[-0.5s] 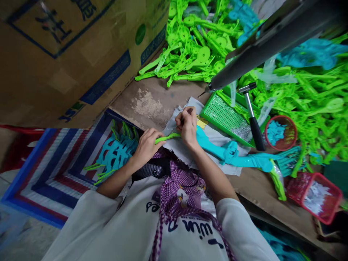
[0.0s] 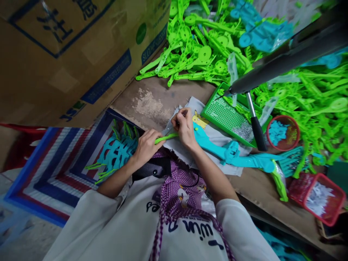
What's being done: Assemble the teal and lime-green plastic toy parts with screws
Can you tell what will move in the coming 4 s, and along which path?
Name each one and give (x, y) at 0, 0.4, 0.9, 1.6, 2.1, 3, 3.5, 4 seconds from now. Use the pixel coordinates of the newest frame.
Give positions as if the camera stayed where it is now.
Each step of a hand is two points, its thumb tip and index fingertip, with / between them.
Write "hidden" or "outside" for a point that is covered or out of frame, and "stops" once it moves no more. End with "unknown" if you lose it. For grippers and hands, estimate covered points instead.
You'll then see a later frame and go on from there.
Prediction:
right hand: (178, 112)/(178, 116) (179, 114)/(180, 117) (178, 110)/(177, 116) (175, 110)/(175, 115) (179, 111)/(176, 116) (181, 112)/(177, 116) (182, 114)/(176, 116) (186, 113)/(178, 115)

